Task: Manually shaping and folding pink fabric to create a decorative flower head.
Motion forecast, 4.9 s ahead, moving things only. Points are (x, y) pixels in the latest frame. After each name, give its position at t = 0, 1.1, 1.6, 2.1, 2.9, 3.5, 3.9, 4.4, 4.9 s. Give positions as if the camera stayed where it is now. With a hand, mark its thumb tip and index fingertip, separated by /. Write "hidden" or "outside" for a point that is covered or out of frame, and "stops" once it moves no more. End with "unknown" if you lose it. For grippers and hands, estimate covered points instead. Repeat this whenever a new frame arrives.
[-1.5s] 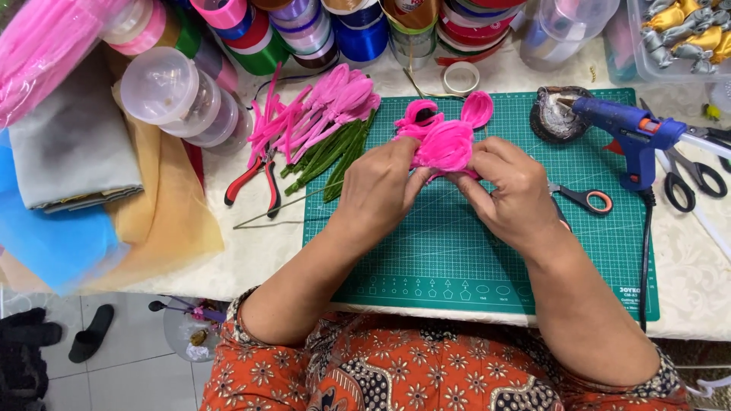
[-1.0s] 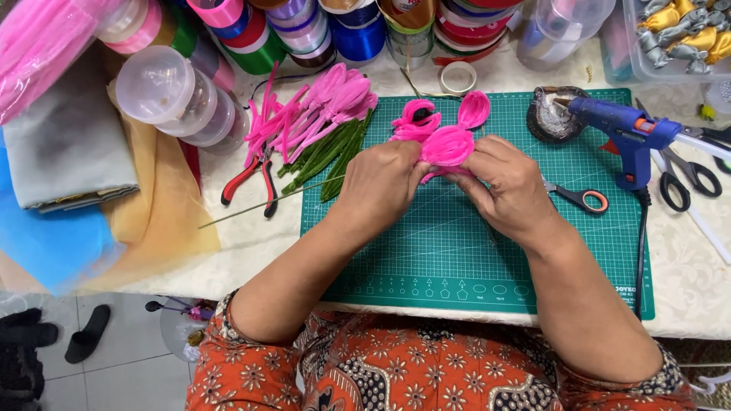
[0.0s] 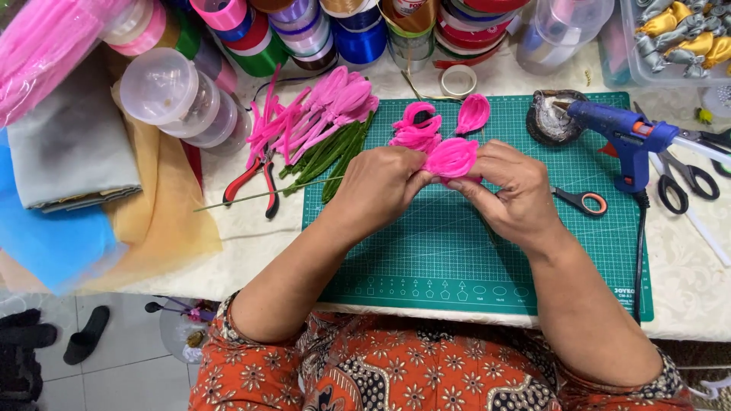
pink flower on a wire stem: (451, 159) (455, 161) (456, 165) (457, 164) (467, 163) (466, 171) (462, 172) (449, 171) (455, 173)
left hand: (432, 170)/(415, 182) (435, 171)/(412, 181) (435, 168)/(414, 183) (437, 164)/(429, 183) (447, 175)/(430, 164) (447, 175)/(424, 179) (445, 174)/(417, 184) (429, 169)/(413, 181) (437, 173)/(426, 182)
right hand: (443, 177)/(443, 177) (448, 185)/(449, 186) (454, 189)/(459, 193) (473, 175)/(475, 158) (461, 174)/(471, 172) (450, 183)/(451, 175) (457, 181)/(457, 184) (460, 177)/(465, 176) (451, 182)/(454, 187)

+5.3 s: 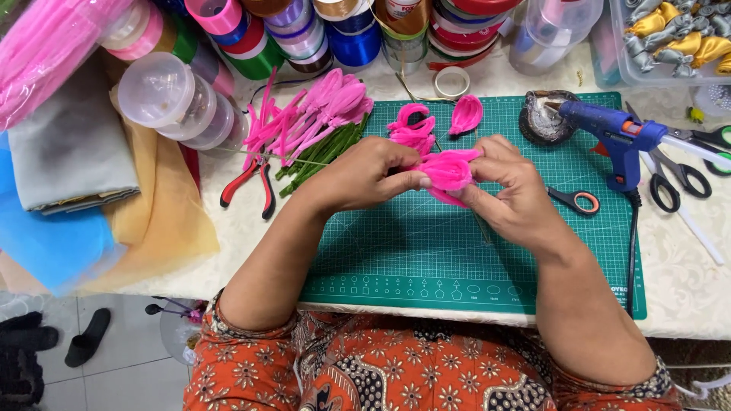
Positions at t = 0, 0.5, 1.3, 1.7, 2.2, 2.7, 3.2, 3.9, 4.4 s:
pink flower on a wire stem: (448, 174) (447, 170) (450, 170) (459, 149) (459, 154) (456, 155) (465, 158) (462, 157) (455, 159)
left hand: (430, 174)/(415, 184) (432, 177)/(403, 181) (425, 166)/(416, 197) (435, 162)/(421, 166) (441, 164)/(412, 174) (434, 165)/(408, 172) (442, 168)/(420, 174) (440, 166)/(415, 170) (432, 166)/(406, 174)
right hand: (443, 185)/(450, 191) (450, 178)/(459, 192) (466, 194)/(465, 168) (464, 163)/(469, 157) (453, 169)/(465, 174) (449, 170)/(462, 178) (452, 176)/(453, 173) (450, 173)/(459, 184) (456, 175)/(464, 184)

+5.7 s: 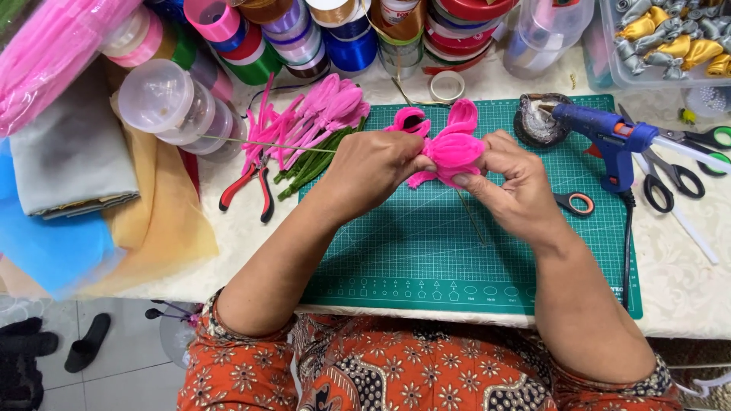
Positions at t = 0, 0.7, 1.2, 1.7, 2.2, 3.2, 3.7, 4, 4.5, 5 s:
pink flower on a wire stem: (453, 153) (459, 153) (460, 161) (473, 158) (469, 170) (474, 175) (477, 171) (467, 190) (468, 199) (470, 198)
left hand: (432, 160)/(404, 167) (438, 162)/(413, 171) (436, 180)/(424, 195) (457, 171)/(429, 186) (452, 177)/(435, 201) (457, 189)/(431, 203) (464, 185)/(434, 205) (450, 199)/(426, 216) stops
right hand: (450, 175)/(464, 185) (463, 168)/(476, 178) (497, 179)/(498, 166) (495, 163)/(493, 171) (490, 183)/(492, 175) (492, 189)/(488, 185) (493, 182)/(491, 180) (486, 201)/(493, 179) (483, 214)/(494, 199) (489, 204)/(492, 199)

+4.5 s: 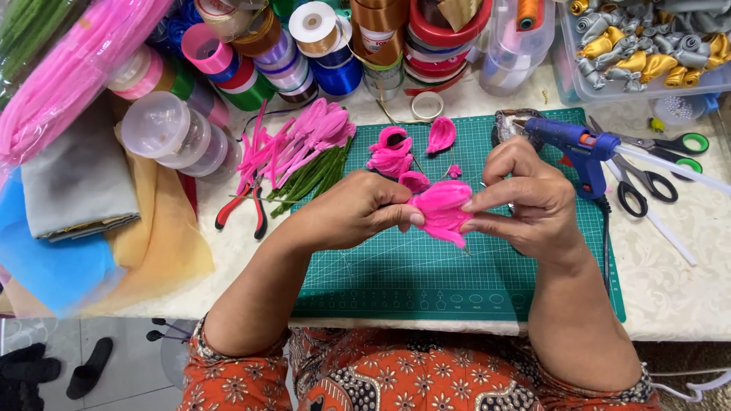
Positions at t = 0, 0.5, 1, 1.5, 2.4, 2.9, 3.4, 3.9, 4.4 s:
pink flower on a wire stem: (442, 209) (443, 208) (450, 195) (458, 163) (441, 199) (438, 206) (430, 213) (427, 205) (410, 208)
left hand: (429, 213)/(410, 230) (427, 212)/(406, 229) (438, 201)/(424, 222) (436, 177)/(424, 189) (450, 198)/(445, 183) (436, 190)/(432, 190) (428, 176)/(420, 191) (424, 183)/(425, 179) (419, 198)/(409, 200)
right hand: (456, 222)/(465, 208) (461, 213)/(464, 208) (471, 188)/(472, 188) (484, 190)/(487, 177) (473, 181)/(478, 173) (438, 217)/(437, 208) (423, 228)/(417, 211) (427, 215)/(423, 204) (447, 220)/(438, 205)

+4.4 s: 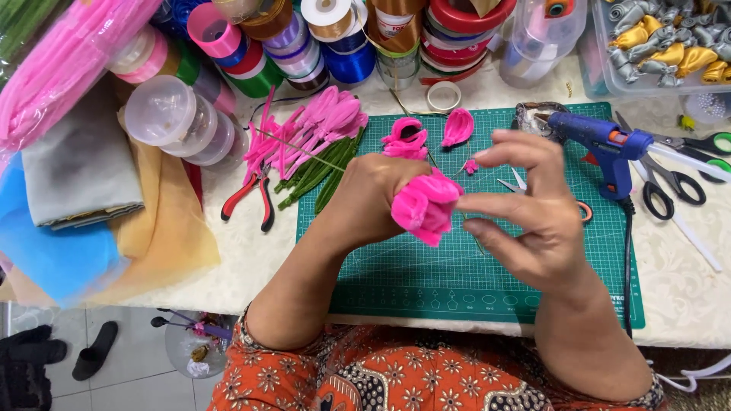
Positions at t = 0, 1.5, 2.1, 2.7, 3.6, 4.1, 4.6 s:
pink flower on a wire stem: (426, 207) (475, 179) (465, 184) (456, 187) (454, 173) (457, 174) (464, 188)
left hand: (434, 196)/(424, 198) (489, 229)/(451, 194) (474, 172)/(461, 163) (469, 173)/(455, 168) (480, 182)/(455, 142) (484, 175)/(458, 140) (482, 211)/(486, 144)
right hand: (466, 222)/(458, 205) (467, 206)/(467, 181) (459, 204)/(451, 192) (445, 210)/(444, 199) (453, 206)/(460, 189) (460, 204)/(456, 197) (491, 200)/(505, 175)

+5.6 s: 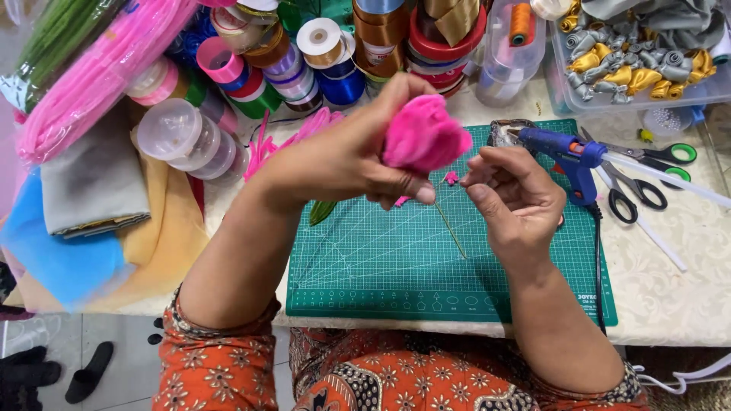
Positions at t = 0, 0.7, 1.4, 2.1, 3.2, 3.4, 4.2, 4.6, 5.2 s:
pink flower on a wire stem: (424, 136) (445, 164) (442, 164) (455, 152) (458, 157) (455, 156) (458, 152) stops
left hand: (437, 204)/(444, 111) (443, 160)/(447, 184) (403, 138)/(452, 183) (454, 182)/(456, 176) (454, 180)/(442, 194) (452, 182)/(441, 196) (457, 178)/(443, 189) (458, 178)/(450, 189) (450, 175)/(451, 179)
right hand: (473, 182)/(482, 154) (466, 164)/(469, 157) (471, 157)/(474, 155) (494, 150)/(492, 146) (474, 161)/(479, 165) (471, 160)/(471, 157) (474, 171)/(467, 169) (471, 169)/(469, 174) (465, 170)/(466, 184)

